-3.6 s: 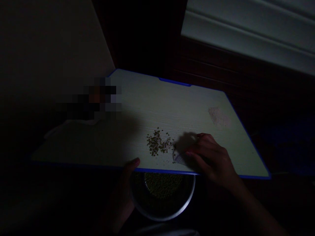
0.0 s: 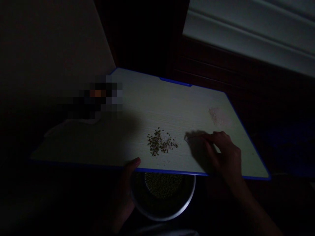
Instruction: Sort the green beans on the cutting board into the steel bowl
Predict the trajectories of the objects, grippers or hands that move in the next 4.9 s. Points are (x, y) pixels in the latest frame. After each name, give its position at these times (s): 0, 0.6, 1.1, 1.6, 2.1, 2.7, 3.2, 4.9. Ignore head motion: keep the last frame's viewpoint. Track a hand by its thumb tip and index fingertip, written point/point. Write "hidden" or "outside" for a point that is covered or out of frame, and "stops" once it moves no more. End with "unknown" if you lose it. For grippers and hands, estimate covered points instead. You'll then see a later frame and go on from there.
clear plastic protractor: (195, 140) (186, 142) (189, 135) (206, 130) (204, 135) (215, 120) (208, 114) (188, 150)
left hand: (141, 168)/(137, 163) (143, 174)/(136, 164) (143, 173)/(137, 164) (144, 177)/(137, 163) (141, 172)/(136, 162) (141, 175)/(137, 161) (143, 173)/(137, 161) unknown
right hand: (205, 143)/(201, 141) (193, 142)/(188, 141) (189, 133)/(184, 132) (208, 125)/(203, 125) (211, 130)/(207, 132) (221, 115)/(217, 114) (211, 109)/(214, 105) (191, 144)/(187, 143)

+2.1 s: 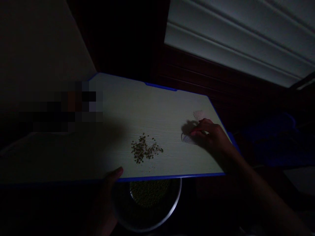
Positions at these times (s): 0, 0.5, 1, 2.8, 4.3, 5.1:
clear plastic protractor: (189, 138) (199, 123) (193, 118) (173, 155) (179, 157) (174, 163)
right hand: (194, 133)/(192, 135) (204, 118)/(201, 117) (195, 113)/(197, 109) (175, 149)/(172, 147) (177, 151)/(177, 153) (170, 160)/(168, 159)

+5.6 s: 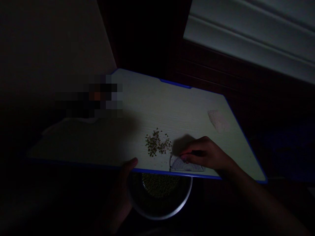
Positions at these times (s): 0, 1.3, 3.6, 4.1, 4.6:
clear plastic protractor: (186, 164) (183, 159) (183, 158) (182, 167) (180, 162)
left hand: (140, 173)/(136, 163) (137, 174)/(133, 164) (137, 171)/(133, 164) (137, 170)/(134, 164) (136, 166)/(136, 163)
right hand: (182, 161)/(179, 160) (183, 157)/(179, 156) (183, 153)/(180, 152) (181, 164)/(177, 163) (180, 160)/(175, 158)

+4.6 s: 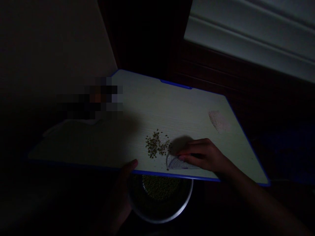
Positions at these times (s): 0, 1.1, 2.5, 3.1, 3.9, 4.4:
clear plastic protractor: (181, 163) (162, 164) (196, 155) (191, 146) (196, 130) (187, 139)
left hand: (137, 166)/(137, 163) (138, 161)/(135, 165) (136, 166)/(136, 164) (138, 171)/(134, 165) (141, 173)/(135, 163) (142, 176)/(135, 163)
right hand: (181, 160)/(176, 158) (168, 169)/(167, 172) (204, 148)/(198, 148) (195, 138)/(191, 140) (200, 123)/(196, 123) (196, 129)/(192, 130)

